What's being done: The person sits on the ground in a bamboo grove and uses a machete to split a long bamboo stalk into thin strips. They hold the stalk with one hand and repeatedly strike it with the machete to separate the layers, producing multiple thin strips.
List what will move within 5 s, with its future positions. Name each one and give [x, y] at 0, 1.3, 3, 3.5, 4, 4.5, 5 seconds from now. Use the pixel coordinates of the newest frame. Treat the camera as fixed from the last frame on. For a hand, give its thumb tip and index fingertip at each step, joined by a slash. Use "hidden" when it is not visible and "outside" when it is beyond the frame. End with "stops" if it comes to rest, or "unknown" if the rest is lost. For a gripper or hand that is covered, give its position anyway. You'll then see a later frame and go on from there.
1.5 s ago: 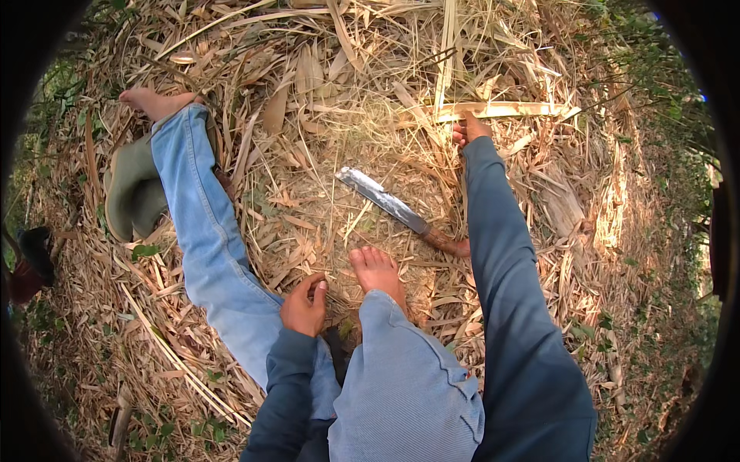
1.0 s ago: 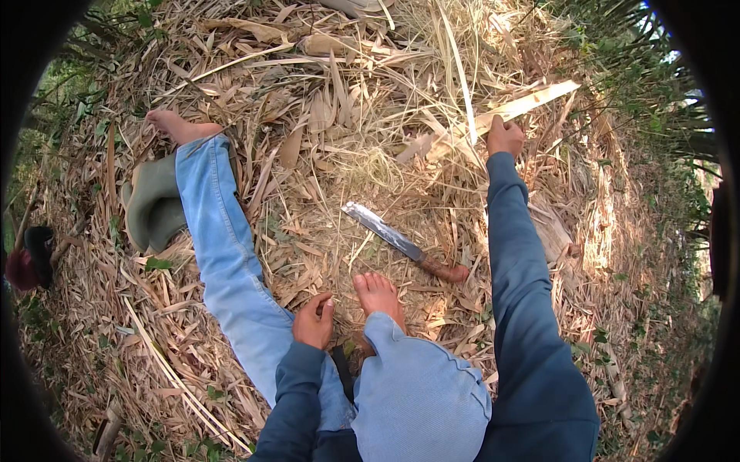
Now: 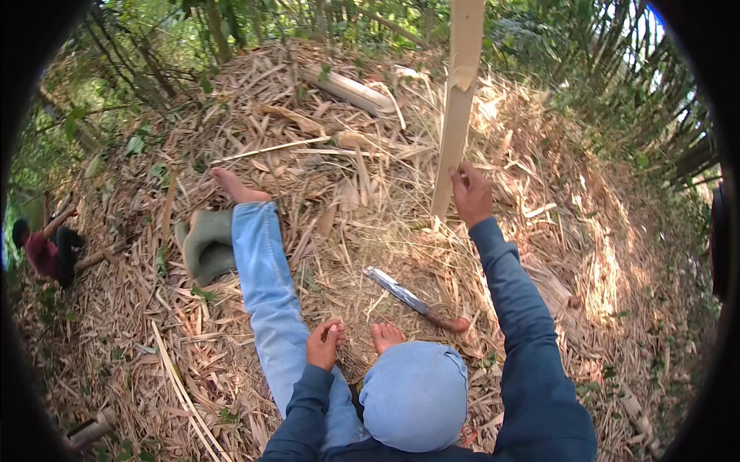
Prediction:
machete with wooden handle: [413, 303] [396, 281] [523, 205] [426, 279] [412, 268] [382, 246] [398, 194]
wide bamboo slat with green back: [459, 104] [262, 207] hidden [360, 254] [351, 354] [333, 363] [337, 245]
left hand: [333, 326]/[337, 322] [244, 190]/[242, 181] unknown
right hand: [453, 171]/[456, 173] [405, 331]/[411, 321] [510, 369]/[498, 329] [456, 384]/[455, 351] [433, 357]/[453, 334] [394, 301]/[412, 294] [413, 243]/[417, 239]

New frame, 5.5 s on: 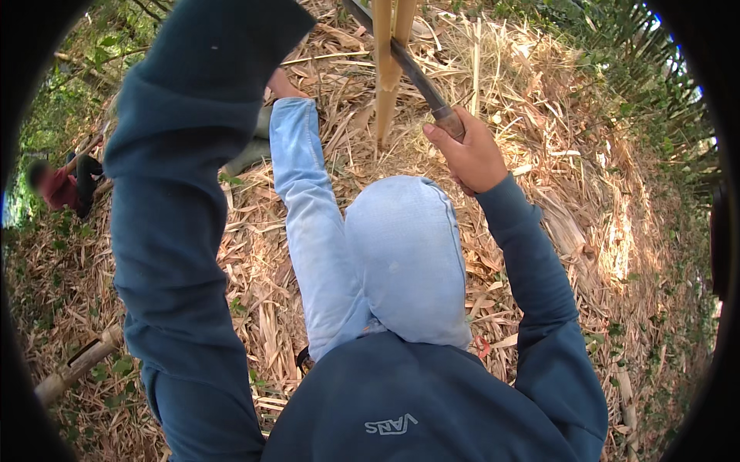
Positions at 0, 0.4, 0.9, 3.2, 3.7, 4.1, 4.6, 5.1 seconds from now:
machete with wooden handle: [420, 81] [428, 78] [466, 80] [430, 127] [422, 136] [417, 133] [319, 147] [354, 133]
wide bamboo slat with green back: [385, 64] [401, 60] [435, 61] [416, 43] [395, 34] [311, 61] [306, 92] [304, 105]
thin pale bamboo strip: hidden hidden hidden [436, 66] [481, 77] [486, 91] [474, 90] [476, 92]
right hand: [424, 128]/[437, 128] [437, 126]/[447, 133] [472, 116]/[480, 122] [426, 154]/[430, 159] [422, 163]/[426, 162] [413, 168]/[418, 172] [372, 181]/[380, 173] [384, 174]/[386, 164]

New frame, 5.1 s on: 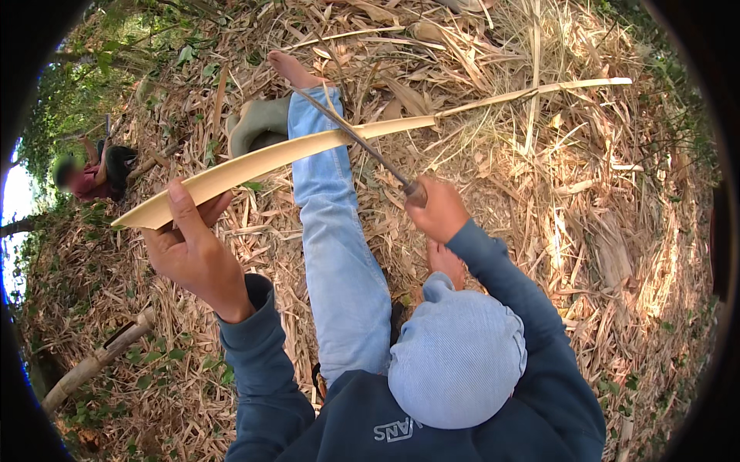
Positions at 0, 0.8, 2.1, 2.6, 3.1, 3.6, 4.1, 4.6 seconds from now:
machete with wooden handle: [370, 149] [334, 187] [444, 159] [399, 195] [370, 198] [369, 209] [438, 178] [468, 186]
wide bamboo slat with green back: [277, 155] [280, 169] [279, 191] [257, 212] [256, 216] [262, 217] [259, 208] [239, 210]
thin pale bamboo strip: [532, 91] [527, 90] [527, 88] [517, 88] stops
left hand: [170, 187]/[173, 182] [178, 206]/[182, 203] [138, 258]/[143, 251] [123, 285]/[127, 265] [125, 299]/[128, 276] [127, 287]/[131, 268] [123, 271]/[129, 253] [85, 268]/[86, 249]
right hand: [406, 203]/[410, 190] [410, 212]/[415, 203] [453, 195]/[460, 193] [423, 232]/[430, 225] [416, 247]/[420, 236] [424, 243]/[428, 235] [452, 209]/[457, 208] [473, 215]/[488, 205]

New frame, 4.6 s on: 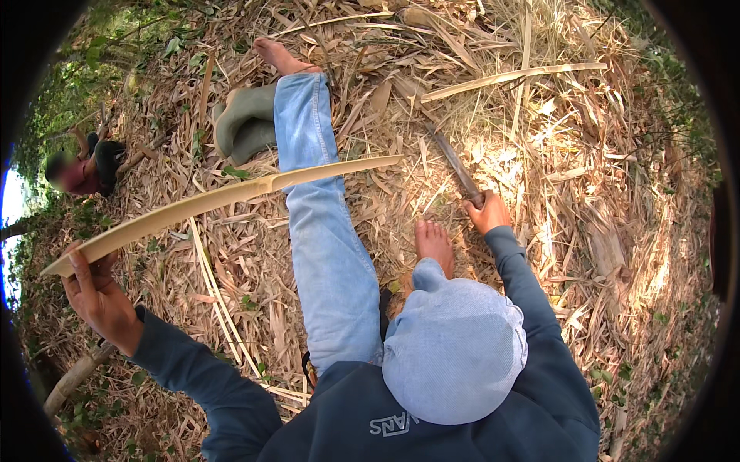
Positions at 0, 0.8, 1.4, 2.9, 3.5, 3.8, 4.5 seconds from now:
machete with wooden handle: [459, 172] [461, 175] [461, 175] [337, 186] [361, 185] [395, 168] [358, 179]
wide bamboo slat with green back: [225, 195] [421, 122] [384, 148] [209, 197] [231, 188] [238, 176] [244, 189]
left hand: [72, 259]/[73, 240] [362, 185]/[371, 157] [346, 244]/[355, 218] [100, 256]/[105, 239] [100, 252]/[103, 243] [99, 241]/[104, 232] [101, 277]/[87, 259]
right hand: [464, 201]/[480, 192] [412, 182]/[411, 194] [428, 167]/[428, 174] [405, 225]/[414, 216] [416, 215]/[421, 203] [430, 200]/[434, 192] [407, 223]/[416, 212]

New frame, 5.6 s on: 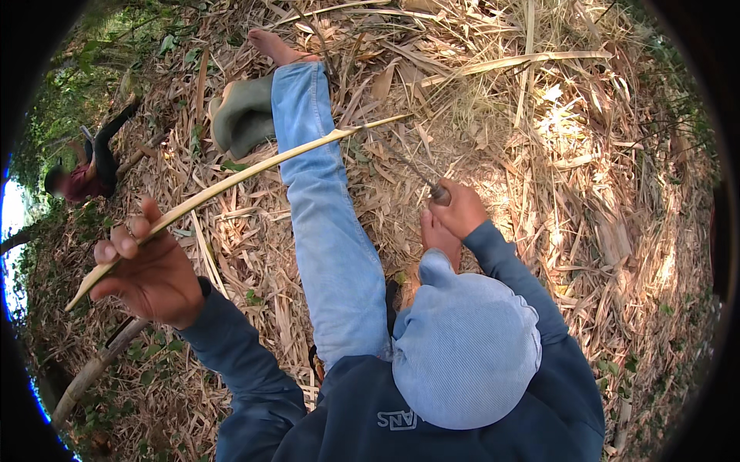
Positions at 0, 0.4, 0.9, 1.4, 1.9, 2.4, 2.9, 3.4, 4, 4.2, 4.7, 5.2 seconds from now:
machete with wooden handle: [414, 170] [369, 170] [438, 147] [417, 162] [358, 191] [380, 161] [427, 149] [427, 157] [401, 173] [401, 173] [430, 166] [425, 168]
wide bamboo slat with green back: [237, 178] [240, 188] [239, 178] [253, 192] [255, 209] [262, 207] [265, 197] [250, 201] [246, 204] [242, 208] [239, 201] [233, 205]
left hand: [94, 294]/[97, 246] [103, 312]/[111, 272] [95, 297]/[109, 254] [101, 336]/[134, 288] [105, 347]/[154, 309] [111, 354]/[160, 317] [102, 330]/[154, 302] [87, 334]/[124, 315] [99, 347]/[122, 290] [100, 350]/[122, 296] [94, 324]/[112, 286] [89, 304]/[92, 252]
right hand: [432, 202]/[439, 196] [418, 215]/[422, 201] [449, 175]/[453, 173] [435, 196]/[439, 191] [414, 214]/[419, 201] [426, 200]/[430, 187] [446, 178]/[450, 172] [443, 187]/[449, 180] [429, 213]/[434, 203] [430, 210]/[435, 200] [447, 194]/[455, 192] [447, 198]/[454, 196]

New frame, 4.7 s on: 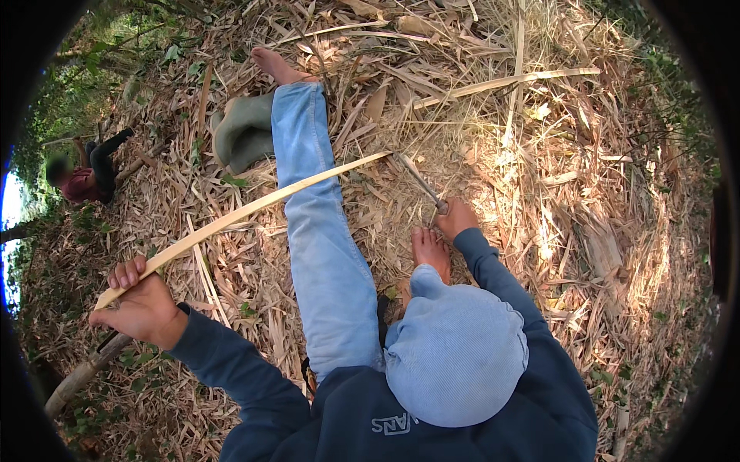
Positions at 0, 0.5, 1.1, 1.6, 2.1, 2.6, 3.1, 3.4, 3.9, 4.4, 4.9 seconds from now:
machete with wooden handle: [422, 185] [417, 187] [455, 201] [455, 187] [446, 199] [445, 178] [396, 204] [431, 196] [458, 189] [453, 199] [417, 210]
wide bamboo slat with green back: [240, 213] [235, 215] [149, 255] hidden [125, 218] [199, 198] [225, 200] [236, 205] [241, 210] [245, 227] [251, 249]
left hand: [92, 321]/[113, 284] [90, 300]/[96, 249] [55, 311]/[55, 277] [40, 210]/[62, 141] [29, 242]/[30, 197] [115, 234]/[139, 178] [119, 260]/[145, 207] [120, 270]/[148, 224] [110, 277]/[134, 252] [116, 286]/[148, 274] [125, 312]/[160, 321]
right hand: [437, 212]/[445, 210] [438, 216]/[444, 214] [462, 235]/[474, 226] [429, 220]/[439, 215] [425, 221]/[435, 216] [447, 229]/[452, 221] [421, 242]/[432, 239] [444, 227]/[453, 224] [467, 228]/[475, 222] [467, 231]/[474, 224] [450, 250]/[457, 244]

